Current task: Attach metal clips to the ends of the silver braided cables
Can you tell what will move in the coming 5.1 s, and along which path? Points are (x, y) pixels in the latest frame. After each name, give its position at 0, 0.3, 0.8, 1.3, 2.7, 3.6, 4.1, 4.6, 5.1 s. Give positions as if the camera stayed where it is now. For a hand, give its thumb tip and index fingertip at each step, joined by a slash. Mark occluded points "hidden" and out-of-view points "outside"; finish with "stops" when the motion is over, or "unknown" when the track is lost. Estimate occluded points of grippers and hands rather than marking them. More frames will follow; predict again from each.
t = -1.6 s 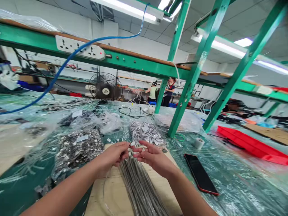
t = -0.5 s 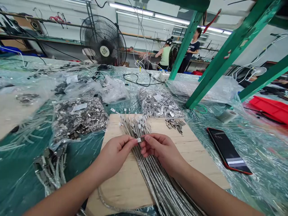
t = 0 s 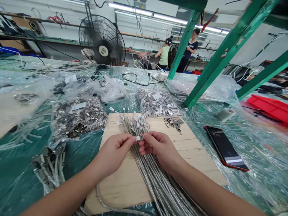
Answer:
silver braided cable: (100, 199) (99, 198) (98, 199) (99, 196) (94, 208) (97, 188) stops
left hand: (137, 138)/(135, 149) (137, 138)/(136, 150) (138, 136)/(137, 152) (139, 140)/(134, 156) (138, 146)/(136, 156) (91, 127)/(87, 130) (91, 129)/(87, 130) (90, 127)/(85, 130) (89, 126)/(85, 130)
right hand: (143, 134)/(141, 139) (143, 134)/(140, 138) (143, 134)/(140, 141) (142, 135)/(142, 144) (138, 140)/(139, 153) (142, 137)/(140, 145) stops

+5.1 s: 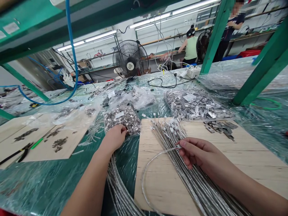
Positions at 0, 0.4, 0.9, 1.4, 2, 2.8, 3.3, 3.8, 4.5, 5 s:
silver braided cable: (143, 184) (143, 183) (143, 184) (152, 198) (156, 200) (155, 199) (155, 198) (151, 191) (149, 190) (150, 194)
small metal clip: (126, 130) (124, 129) (123, 129) (175, 148) (176, 148) (174, 149) (177, 149) (180, 148) (177, 151) (180, 152)
left hand: (128, 130)/(126, 132) (123, 127)/(127, 125) (125, 130)/(126, 128) (175, 151)/(180, 146) (176, 150)/(181, 146) (177, 152)/(180, 153) (178, 153)/(183, 155) (178, 146)/(173, 167) (177, 151)/(172, 167) (177, 152)/(173, 163)
right hand: (180, 141)/(179, 149) (180, 142)/(179, 151) (180, 141)/(180, 150) (180, 140)/(179, 149) (181, 140)/(181, 150) (181, 142)/(183, 153) (181, 142)/(184, 156) (182, 142)/(188, 156) (179, 146)/(183, 157) (180, 145)/(185, 161)

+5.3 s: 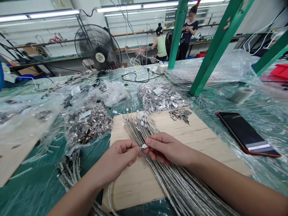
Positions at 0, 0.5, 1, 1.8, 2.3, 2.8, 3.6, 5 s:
small metal clip: (144, 146) (144, 149) (143, 153) (143, 145) (143, 149) (144, 152) (142, 151) hidden
left hand: (143, 147)/(138, 159) (141, 149)/(141, 160) (143, 156)/(142, 165) (143, 147)/(144, 163) (142, 147)/(144, 157) (144, 152)/(140, 166) (141, 152)/(139, 164) (121, 135)/(124, 120)
right hand: (144, 139)/(146, 153) (144, 142)/(147, 157) (142, 150)/(149, 163) (144, 139)/(147, 148) (143, 142)/(147, 155) (143, 148)/(149, 160) (143, 150)/(147, 157) (144, 138)/(144, 147)

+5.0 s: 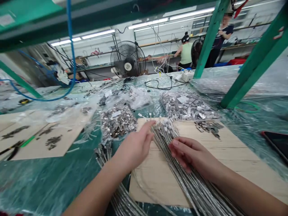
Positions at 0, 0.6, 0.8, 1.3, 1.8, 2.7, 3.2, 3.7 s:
silver braided cable: hidden hidden hidden hidden (189, 191) (167, 159) (155, 171) (161, 169)
left hand: (151, 134)/(153, 122) (118, 146)/(115, 140) (179, 192)/(182, 191) (186, 162)/(187, 170) (185, 193)/(191, 200) (157, 130)/(156, 124) (148, 129)/(148, 125) (169, 127)/(167, 131)
right hand: (171, 141)/(170, 150) (173, 137)/(176, 148) (174, 136)/(177, 146) (174, 135)/(177, 146) (175, 137)/(176, 146) (176, 133)/(173, 142) (173, 136)/(174, 143) (172, 140)/(170, 146)

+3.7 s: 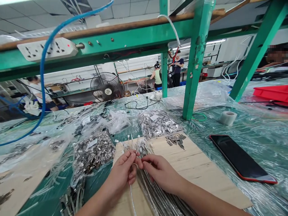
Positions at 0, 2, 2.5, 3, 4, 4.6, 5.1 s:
silver braided cable: (132, 199) hidden hidden hidden outside outside (119, 215)
small metal clip: hidden hidden hidden hidden (149, 154) (144, 159) (143, 161)
left hand: (138, 151)/(139, 154) (144, 165)/(148, 173) (146, 178)/(147, 181) (145, 171)/(148, 165) (141, 159)/(143, 168) (142, 163)/(145, 171) (142, 160)/(146, 172)
right hand: (142, 162)/(142, 170) (143, 159)/(146, 161) unknown

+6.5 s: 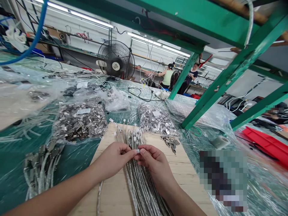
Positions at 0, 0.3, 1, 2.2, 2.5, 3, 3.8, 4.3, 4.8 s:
silver braided cable: (99, 198) (102, 199) (104, 200) (98, 204) (97, 204) (102, 195) (103, 194) (105, 205) hidden
small metal clip: (137, 151) (138, 150) (138, 151) (137, 155) (135, 157) (136, 156) (138, 154) (143, 156) hidden
small metal clip: hidden hidden hidden hidden hidden hidden (110, 126) (139, 157) (135, 154)
left hand: (137, 151)/(132, 162) (137, 151)/(135, 154) (137, 152)/(139, 156) (136, 159)/(136, 162) (134, 159)/(136, 154) (81, 142)/(76, 143) (112, 130)/(112, 129) (139, 160)/(143, 156) (137, 159)/(135, 154)
right hand: (140, 149)/(138, 149) (142, 149)/(138, 147) (141, 149)/(138, 150) (138, 154)/(136, 159) (136, 156)/(135, 163) (137, 154)/(137, 160) (141, 149)/(140, 161) (141, 149)/(141, 164) (140, 152)/(140, 162)

